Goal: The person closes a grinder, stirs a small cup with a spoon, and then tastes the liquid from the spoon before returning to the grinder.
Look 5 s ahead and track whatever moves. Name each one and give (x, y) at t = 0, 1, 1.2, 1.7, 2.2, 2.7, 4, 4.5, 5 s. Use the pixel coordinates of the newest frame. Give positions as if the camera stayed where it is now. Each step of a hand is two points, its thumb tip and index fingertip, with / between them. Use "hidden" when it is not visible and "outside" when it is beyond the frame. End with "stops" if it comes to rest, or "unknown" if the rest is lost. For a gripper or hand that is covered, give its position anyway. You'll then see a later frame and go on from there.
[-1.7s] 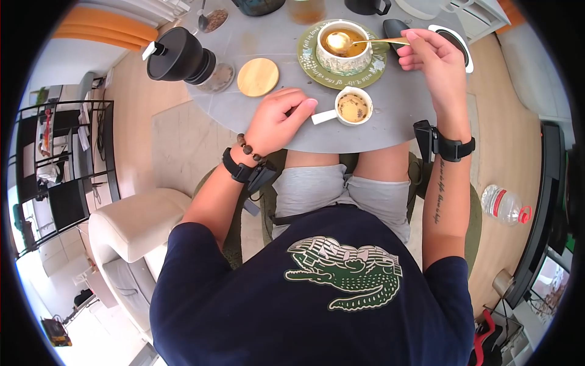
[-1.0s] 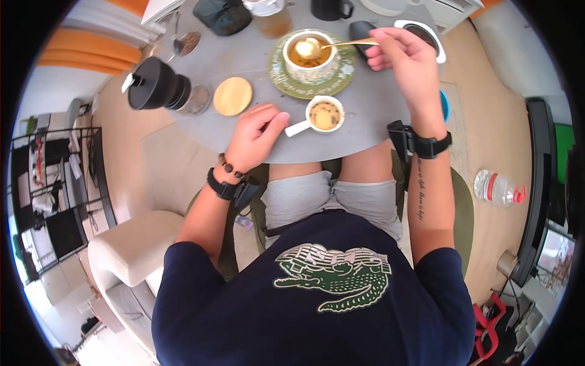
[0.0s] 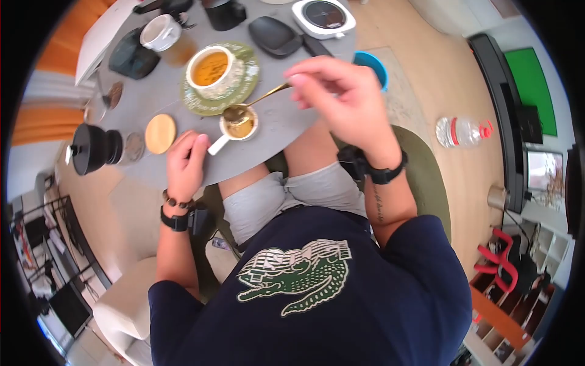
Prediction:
long gold spoon: (260, 99) (232, 28) (227, 25) (208, 47) (215, 58) (218, 68) hidden (234, 54) (259, 92)
right hand: (294, 79)/(288, 75) (265, 16)/(263, 7) (236, 16)/(235, 0) (220, 25)/(222, 18) (229, 33)/(230, 32) (236, 40)/(235, 42) unknown

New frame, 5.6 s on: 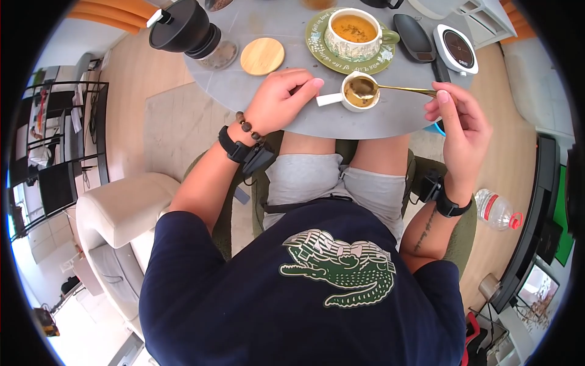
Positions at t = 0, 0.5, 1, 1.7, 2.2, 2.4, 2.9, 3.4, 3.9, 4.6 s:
long gold spoon: (395, 88) (396, 23) (379, 27) (376, 35) (381, 32) (388, 32) (403, 47) (400, 84) (404, 68) (381, 29)
right hand: (438, 93)/(434, 83) (436, 32)/(431, 25) (413, 25)/(410, 21) (417, 31)/(409, 27) (426, 33)/(418, 29) (433, 34)/(424, 29) (454, 54)/(444, 46) (442, 95)/(437, 83) (451, 81)/(447, 69) (416, 27)/(413, 23)

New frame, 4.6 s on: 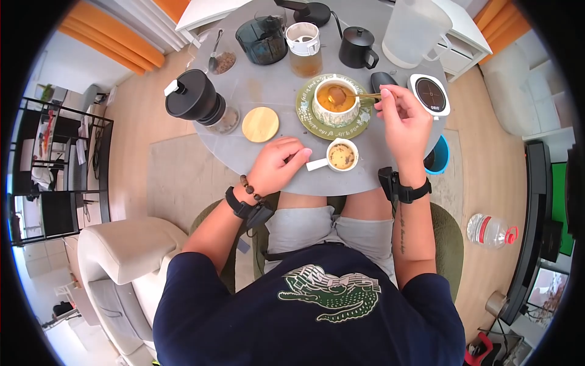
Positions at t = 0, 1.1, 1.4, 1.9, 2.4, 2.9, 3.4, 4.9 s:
long gold spoon: (357, 95) (374, 150) (373, 156) (364, 94) (354, 97) (359, 101) stops
small white pitcher cup with straight handle: (341, 156) (341, 156) (341, 156) (341, 156) (341, 156) (341, 156) (341, 156) (361, 148)
left hand: (308, 154)/(301, 160) (308, 152)/(302, 160) (307, 152)/(302, 160) (307, 153)/(301, 160) (309, 153)/(302, 159) (312, 154)/(307, 157) (321, 177)/(310, 166) (341, 173)/(325, 169)
right hand: (384, 92)/(382, 88) (413, 155)/(409, 148) (409, 163)/(407, 156) (402, 102)/(399, 93) (378, 101)/(377, 88) (410, 142)/(412, 117) (423, 141)/(424, 118) (421, 135)/(422, 117)

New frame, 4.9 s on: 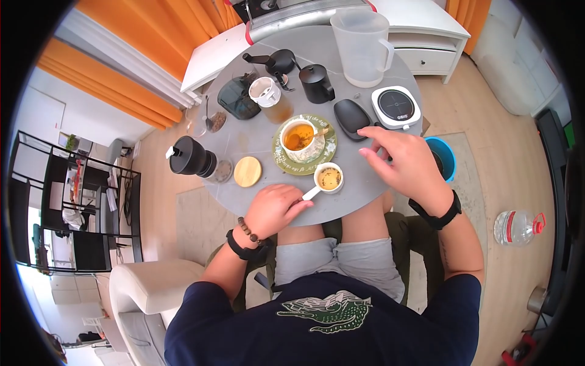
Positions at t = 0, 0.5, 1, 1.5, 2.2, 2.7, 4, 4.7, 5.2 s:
small white pitcher cup with straight handle: (327, 178) (341, 166) (348, 159) (347, 164) stops
black manual coffee grinder with glass base: (198, 160) (198, 160) (198, 160) (198, 160) (198, 160) (200, 159) (263, 181) (271, 179) (249, 200)
left hand: (311, 205)/(298, 203) (325, 192)/(309, 191) (333, 190)/(316, 187) (190, 172)/(152, 162) (209, 164)/(189, 151) (219, 166)/(207, 156) (289, 207)/(278, 183) (288, 216)/(260, 160) (273, 220)/(246, 156)
right hand: (367, 152)/(363, 134) (366, 153)/(365, 137) (365, 155)/(362, 138) (361, 156)/(358, 141) (355, 162)/(352, 145) (356, 163)/(354, 146) (345, 177)/(341, 160) (237, 199)/(226, 168) (227, 187)/(216, 169)

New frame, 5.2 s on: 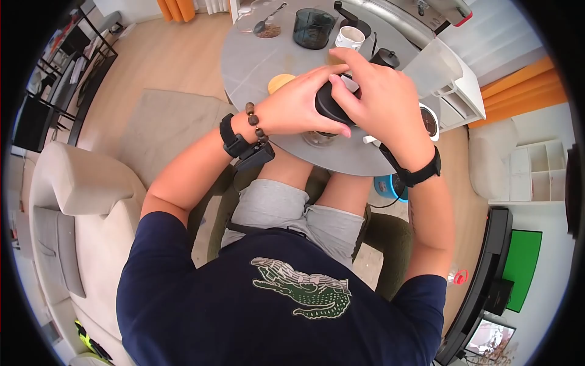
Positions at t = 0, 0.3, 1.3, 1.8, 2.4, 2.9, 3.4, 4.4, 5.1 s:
left hand: (346, 138)/(348, 70) (348, 134)/(348, 72) (347, 133)/(347, 74) (348, 136)/(349, 82) (355, 132)/(371, 109) (344, 129)/(347, 77) (349, 133)/(352, 76) (355, 135)/(350, 72) (335, 138)/(349, 61)
right hand: (336, 80)/(337, 59) (346, 71)/(345, 54) (349, 95)/(341, 78) (338, 99)/(342, 82) (326, 93)/(330, 79) (335, 92)/(338, 90) (351, 102)/(356, 93) (348, 94)/(373, 110) (345, 98)/(360, 99)

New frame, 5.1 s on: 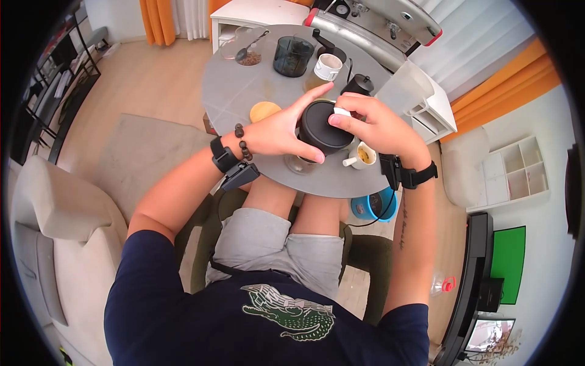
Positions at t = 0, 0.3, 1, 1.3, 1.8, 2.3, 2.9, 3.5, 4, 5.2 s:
black manual coffee grinder with glass base: (320, 131) (314, 128) (311, 122) (316, 131) (333, 142) (327, 141) (319, 122) (334, 139) (334, 138) (330, 137)
left hand: (322, 159)/(332, 87) (322, 156)/(329, 88) (335, 145)/(313, 93) (336, 150)/(316, 93) (328, 146)/(327, 88) (332, 154)/(329, 98) (334, 147)/(325, 98) (332, 160)/(336, 99) (333, 157)/(334, 106) (333, 156)/(332, 105)
right hand: (330, 120)/(343, 121) (324, 119)/(337, 114) (324, 107)/(339, 125) (328, 114)/(337, 127) (337, 122)/(345, 130) (336, 119)/(344, 128) (328, 117)/(337, 134) (342, 127)/(346, 131) (351, 118)/(376, 125) (351, 122)/(357, 119)

